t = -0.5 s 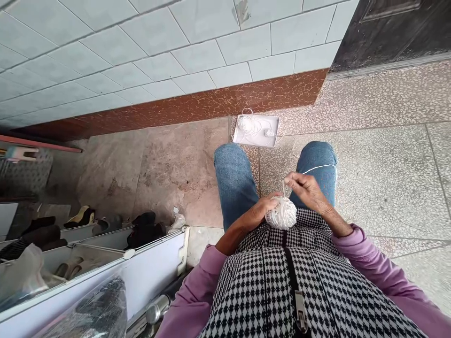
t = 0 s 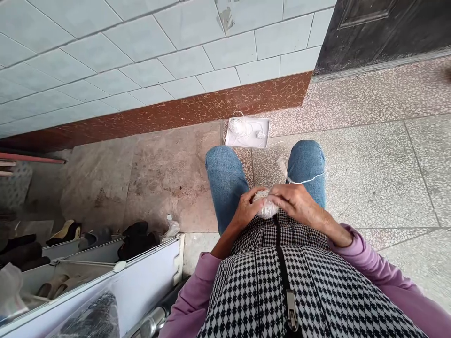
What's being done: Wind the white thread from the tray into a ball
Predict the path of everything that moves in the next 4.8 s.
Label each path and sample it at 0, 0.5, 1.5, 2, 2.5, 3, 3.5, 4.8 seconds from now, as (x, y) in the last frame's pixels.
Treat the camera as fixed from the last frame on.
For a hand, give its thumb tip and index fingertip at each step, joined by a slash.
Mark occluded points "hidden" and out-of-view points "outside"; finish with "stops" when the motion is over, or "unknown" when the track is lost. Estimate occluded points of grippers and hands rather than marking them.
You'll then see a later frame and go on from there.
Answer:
large white thread ball: (266, 204) (253, 189) (210, 167) (230, 166) (254, 201) (260, 201) (258, 202) (250, 210)
left hand: (268, 198)/(267, 193) (246, 184)/(249, 175) (190, 155)/(207, 152) (210, 158)/(231, 154) (254, 205)/(267, 188) (267, 211)/(270, 192) (269, 216)/(267, 189) (255, 219)/(261, 196)

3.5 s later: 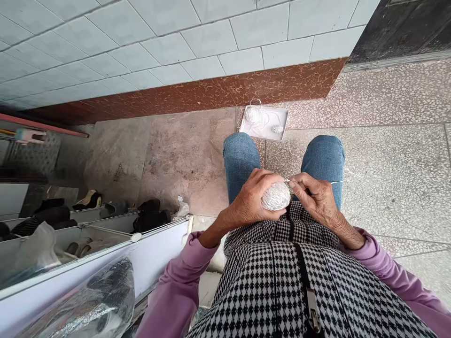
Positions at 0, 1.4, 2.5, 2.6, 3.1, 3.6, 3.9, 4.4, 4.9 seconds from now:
large white thread ball: (276, 195) (269, 202) (275, 215) (278, 213) (273, 210) (267, 197) (275, 187) (282, 196) (271, 173)
left hand: (285, 210)/(287, 183) (276, 212)/(280, 190) (285, 235)/(289, 207) (287, 232)/(290, 207) (282, 223)/(283, 203) (272, 198)/(272, 184) (282, 183)/(281, 177) (278, 194)/(286, 181) (282, 176)/(272, 163)
right hand: (288, 184)/(289, 190) (314, 237)/(317, 244) (316, 206)/(323, 224) (322, 202)/(328, 219) (312, 196)/(307, 176) (288, 205)/(284, 207) (284, 215)/(287, 225) (289, 182)/(293, 188) (276, 204)/(280, 213)

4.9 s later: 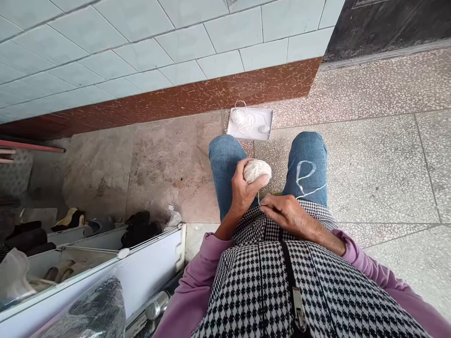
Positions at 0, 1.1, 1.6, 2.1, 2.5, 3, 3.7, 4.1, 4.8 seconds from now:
large white thread ball: (257, 173) (141, 170) (138, 174) (208, 162) (207, 151) (220, 153) (234, 163) (233, 170) (240, 161)
small white thread ball: (264, 129) (264, 129) (264, 129) (264, 129) (264, 129) (264, 129) (377, 144) (283, 111) (262, 131)
left hand: (267, 175)/(257, 163) (115, 173)/(145, 157) (119, 173)/(140, 165) (183, 147)/(214, 149) (187, 135)/(218, 143) (208, 137)/(227, 144) (221, 151)/(237, 153) (215, 160)/(239, 158) (219, 148)/(245, 151)
right hand: (263, 203)/(268, 211) (344, 176)/(340, 182) unknown

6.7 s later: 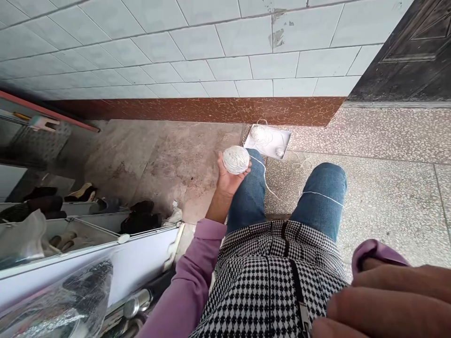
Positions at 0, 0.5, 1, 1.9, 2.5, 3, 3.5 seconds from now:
large white thread ball: (236, 160) (230, 163) (232, 162) (165, 166) (236, 171) (275, 190) (263, 183)
left hand: (214, 148)/(237, 150) (211, 154)/(235, 151) (212, 154)/(237, 151) (145, 165)/(165, 158) (220, 155)/(239, 160) (275, 177)/(277, 182) (267, 177)/(262, 178)

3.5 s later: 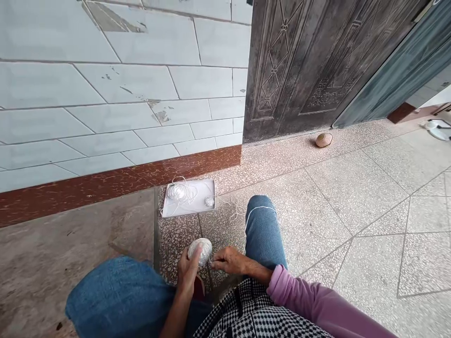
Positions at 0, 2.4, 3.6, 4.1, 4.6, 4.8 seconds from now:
large white thread ball: (200, 252) (200, 252) (220, 273) (205, 254) (207, 252) (218, 266)
left hand: (202, 242)/(198, 245) (194, 244)/(200, 240) (221, 260)/(226, 256) (197, 247)/(205, 243) (213, 248)/(206, 245) (221, 252)/(219, 251)
right hand: (211, 268)/(215, 272) (213, 247)/(222, 249) (212, 252)/(224, 251) (213, 247)/(222, 250) (211, 268)/(219, 270) (210, 262)/(223, 260)

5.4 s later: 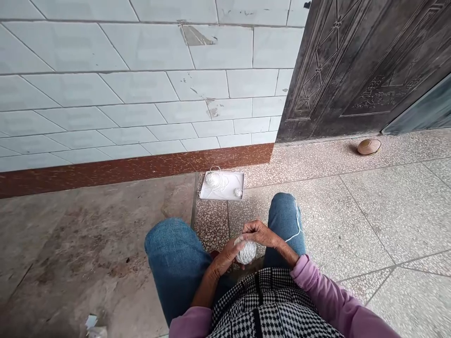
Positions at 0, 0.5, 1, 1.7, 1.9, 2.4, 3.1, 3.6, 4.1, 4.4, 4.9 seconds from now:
large white thread ball: (245, 250) (249, 232) (246, 221) (250, 236) (249, 246) (252, 256) (248, 252) (245, 258) (168, 252) (161, 259) (230, 250)
left hand: (246, 241)/(254, 242) (246, 228)/(248, 224) (250, 226)/(249, 208) (251, 239)/(255, 222) (250, 240)/(256, 230) (259, 229)/(267, 232) (262, 228)/(259, 233) (256, 234)/(257, 242) (181, 233)/(181, 237) (182, 237)/(176, 241) (249, 227)/(243, 231)
right hand: (238, 240)/(246, 240) (261, 215)/(264, 218) (270, 208)/(275, 216) (273, 215)/(281, 223) (268, 219)/(273, 225) (266, 218)/(266, 222) (261, 229)/(258, 231) (258, 230)/(266, 240) (336, 208)/(339, 210) (365, 202)/(371, 208) (258, 235)/(244, 227)

